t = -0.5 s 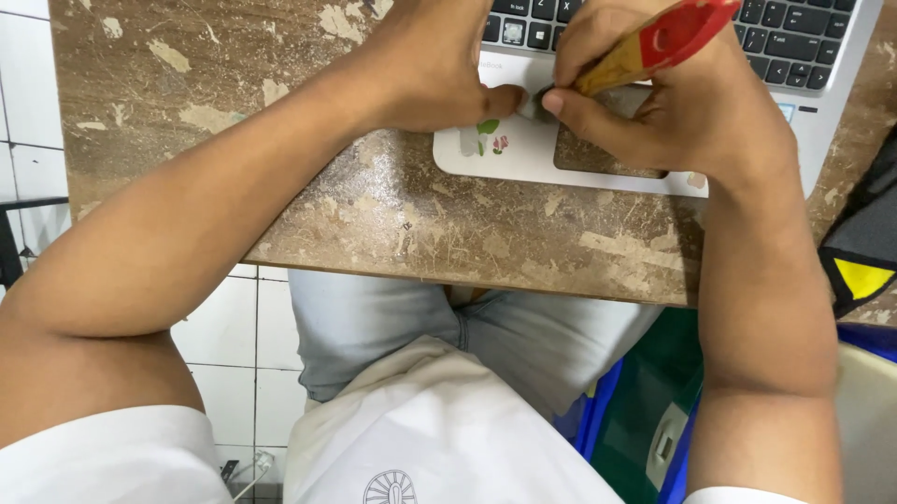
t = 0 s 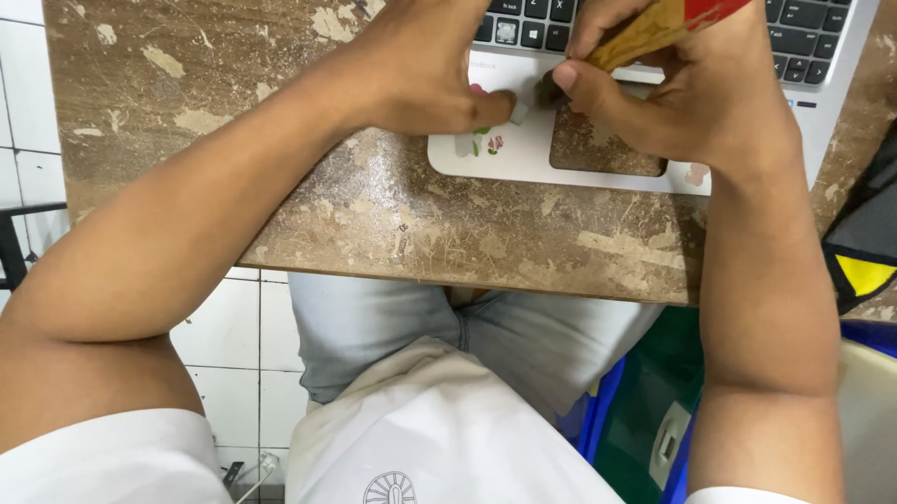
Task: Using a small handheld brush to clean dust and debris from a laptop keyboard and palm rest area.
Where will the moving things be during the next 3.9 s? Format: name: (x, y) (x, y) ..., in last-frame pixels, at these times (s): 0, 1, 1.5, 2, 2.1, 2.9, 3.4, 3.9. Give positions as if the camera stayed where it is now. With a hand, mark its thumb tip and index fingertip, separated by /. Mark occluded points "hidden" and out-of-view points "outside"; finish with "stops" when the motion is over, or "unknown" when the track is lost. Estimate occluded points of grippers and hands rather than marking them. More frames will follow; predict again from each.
small brush with red and yellow handle: (645, 35) (620, 52) (617, 80) (612, 48) (614, 55) outside outside outside
left hand: (510, 112)/(517, 9) (511, 115)/outside (513, 113)/outside (514, 113)/(517, 0) (514, 114)/outside (518, 116)/outside (517, 113)/outside (519, 115)/outside
right hand: (555, 59)/(578, 63) (526, 71)/(556, 75) (521, 106)/(551, 107) (530, 69)/(559, 76) (527, 66)/(555, 72) (510, 8)/outside outside outside

